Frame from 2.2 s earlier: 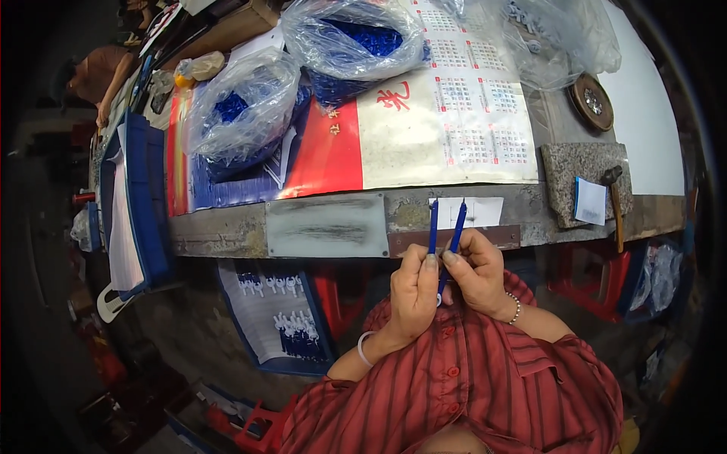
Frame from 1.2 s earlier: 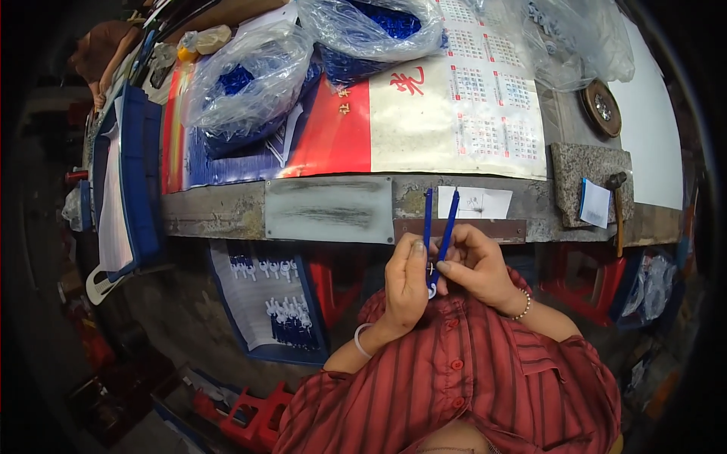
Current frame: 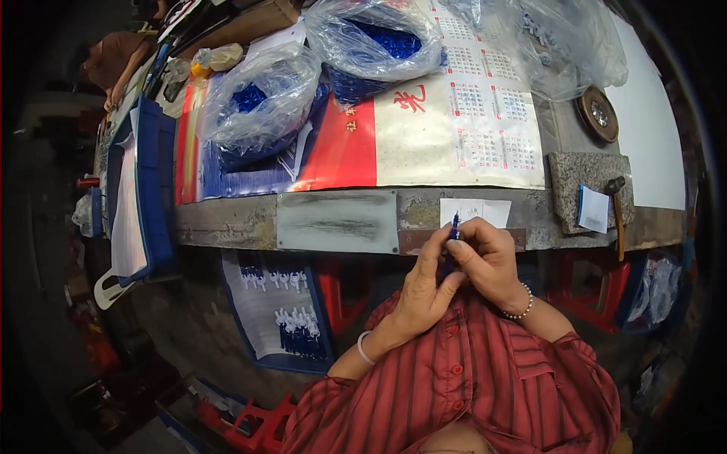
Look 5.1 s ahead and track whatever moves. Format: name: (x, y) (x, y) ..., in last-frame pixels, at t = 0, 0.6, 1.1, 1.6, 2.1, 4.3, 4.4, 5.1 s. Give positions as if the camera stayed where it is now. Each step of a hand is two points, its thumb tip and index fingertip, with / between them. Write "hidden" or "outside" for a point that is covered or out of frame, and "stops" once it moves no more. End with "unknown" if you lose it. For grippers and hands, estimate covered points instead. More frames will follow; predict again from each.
blue drawing compass with white head: (452, 247) (447, 252) (449, 253) (453, 260) (492, 202) (468, 173) (469, 176) (458, 217)
left hand: (459, 274)/(439, 225) (452, 268)/(441, 231) (452, 265)/(446, 229) (453, 271)/(458, 241) (442, 208)/(446, 186) (465, 207)/(462, 198) (465, 205)/(461, 194) (470, 196)/(462, 217)
right hand: (453, 240)/(459, 242) (466, 230)/(468, 228) (457, 244)/(464, 245) (476, 242)/(479, 231) (508, 225)/(510, 212) (471, 203)/(466, 198) (472, 209)/(466, 204) (466, 252)/(455, 247)

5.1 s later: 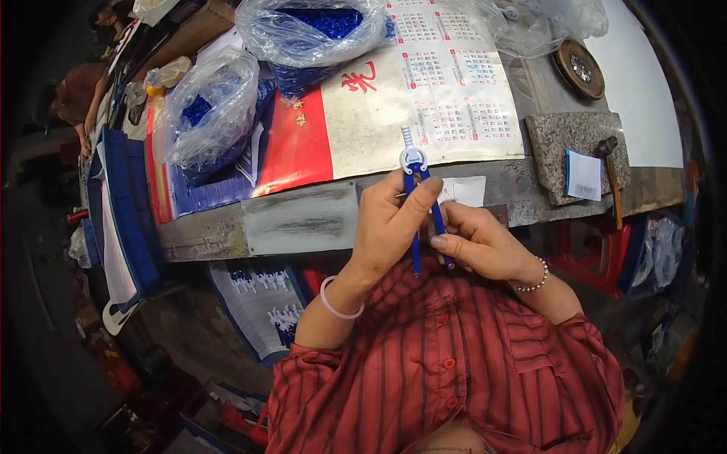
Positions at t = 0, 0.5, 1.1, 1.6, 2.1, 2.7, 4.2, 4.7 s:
blue drawing compass with white head: (423, 204) (430, 191) (435, 185) (434, 188) (439, 176) (445, 150) (442, 145) (443, 144)
left hand: (431, 180)/(428, 203) (440, 172)/(439, 190) (444, 168)/(439, 175) (443, 162)/(438, 195) (454, 167)/(446, 153) (446, 184)/(445, 178) (438, 183)/(428, 175) (439, 182)/(431, 172)
right hand: (435, 242)/(425, 236) (440, 229)/(433, 225) (443, 218)/(437, 208) (445, 225)/(436, 219) (448, 212)/(448, 208) (435, 133)/(436, 144) (433, 133)/(432, 127) (434, 133)/(430, 122)

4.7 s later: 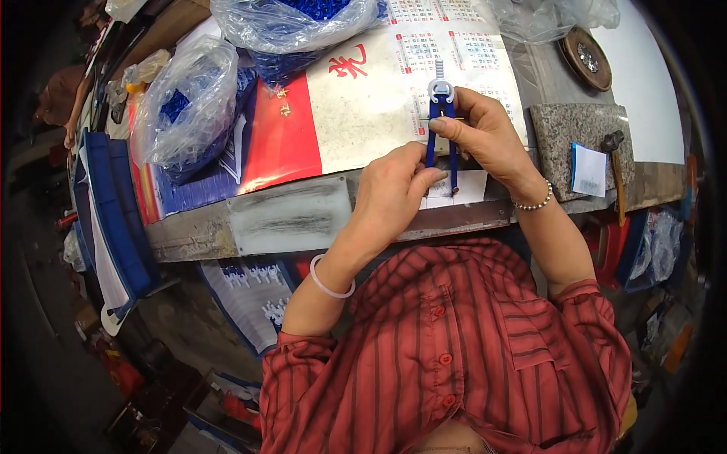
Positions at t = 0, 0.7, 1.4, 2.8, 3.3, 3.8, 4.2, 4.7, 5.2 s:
blue drawing compass with white head: (442, 135) (441, 134) (440, 219) (320, 314) (319, 279) (351, 267) (336, 275) (331, 283) (321, 281)
left hand: (438, 176)/(428, 164) (438, 175)/(426, 165) (443, 270)/(440, 260) (310, 316)/(312, 308) (312, 297)/(316, 291) (349, 283)/(351, 281) (329, 289)/(340, 289) (320, 297)/(339, 292) (318, 295)/(332, 296)
right hand: (433, 123)/(428, 111) (433, 125)/(427, 109) (450, 251)/(455, 247) (323, 310)/(325, 298) (363, 319)/(358, 297) (332, 268)/(346, 273) (318, 278)/(325, 278) (312, 261)/(326, 278) (324, 291)/(337, 290)

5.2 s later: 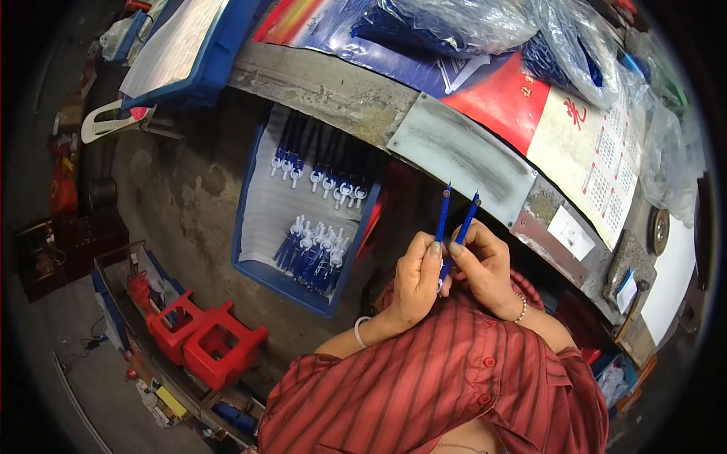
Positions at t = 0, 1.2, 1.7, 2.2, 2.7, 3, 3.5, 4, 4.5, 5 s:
blue drawing compass with white head: hidden hidden hidden (299, 245) (282, 247) (380, 213) (550, 217) (510, 213) (500, 222) (509, 230)
left hand: (435, 246)/(444, 256) (334, 156)/(324, 151) (292, 222)/(289, 212) (305, 265)/(299, 247) (288, 256)/(283, 251) (380, 221)/(365, 203) (539, 247)/(538, 215) (509, 232)/(512, 216) (495, 245)/(503, 219) (504, 253)/(512, 231)
right hand: (452, 246)/(461, 253) (432, 254)/(434, 250) (435, 259)/(436, 252) (437, 273)/(438, 263) (430, 279)/(434, 266) (433, 277)/(424, 265) (577, 219)/(570, 208) (605, 124)/(596, 113) (578, 70)/(576, 66) (581, 76)/(580, 73)

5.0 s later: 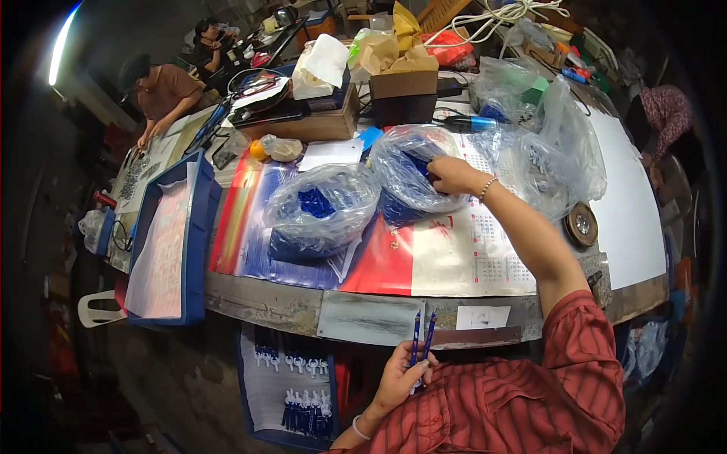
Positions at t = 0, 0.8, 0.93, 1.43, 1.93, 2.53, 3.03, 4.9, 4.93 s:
blue drawing compass with white head: (420, 347) (417, 344) (420, 342) (427, 342) (420, 334) (441, 317) (433, 318) (420, 348) (417, 346)
small blue plastic insert: hidden hidden (432, 163) (445, 163) (455, 255) (461, 336) (463, 337) hidden hidden
left hand: (424, 363)/(424, 346) (422, 360)/(421, 345) (424, 359)/(422, 343) (431, 360)/(431, 345) (425, 346)/(424, 334) (444, 328)/(443, 317) (450, 330)/(440, 318) (412, 351)/(425, 350) (409, 349)/(421, 349)
right hand: (439, 181)/(438, 178) (432, 175)/(429, 169) (432, 168)/(433, 164) (444, 168)/(444, 161) (467, 266)/(455, 257) (471, 344)/(467, 336) (467, 342)/(461, 329) (408, 259)/(402, 258) (388, 239)/(385, 239)

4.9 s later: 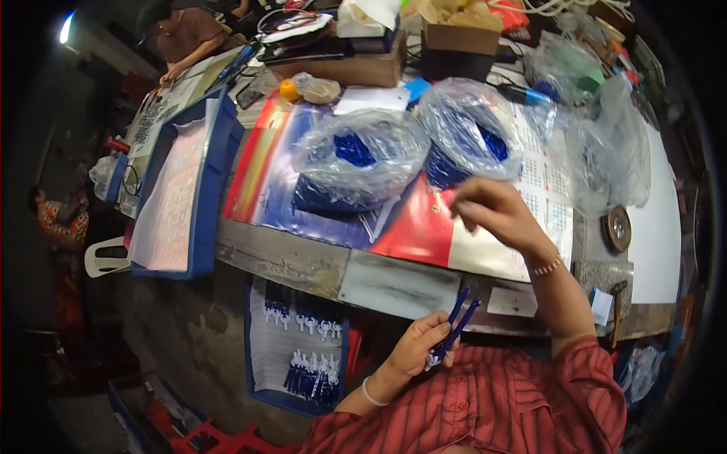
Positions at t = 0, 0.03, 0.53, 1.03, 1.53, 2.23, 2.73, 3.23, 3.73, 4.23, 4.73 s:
blue drawing compass with white head: (452, 327) (449, 324) (440, 324) (442, 323) (440, 317) (484, 307) (481, 307) (490, 313) (494, 329) (494, 329) (503, 321)
small blue plastic insert: hidden hidden hidden hidden (457, 206) (517, 300) (524, 296) (503, 321) hidden hidden hidden
left hand: (444, 329)/(456, 330) (441, 327)/(452, 328) (436, 322)/(443, 329) (436, 325)/(443, 330) (435, 317)/(441, 323) (478, 314)/(483, 310) (474, 315)/(478, 309) (481, 326)/(485, 316) (488, 341)/(493, 324) (489, 340)/(494, 322) (492, 330)/(497, 321)
right hand: (462, 227)/(455, 225) (443, 201)/(438, 200) (365, 155)/(361, 153) (370, 146)/(372, 140) (471, 223)/(462, 213) (522, 309)/(519, 305) (522, 300)/(519, 296) (512, 330)/(510, 320) (510, 336)/(509, 327) (514, 339)/(510, 328) (519, 326)/(531, 297)

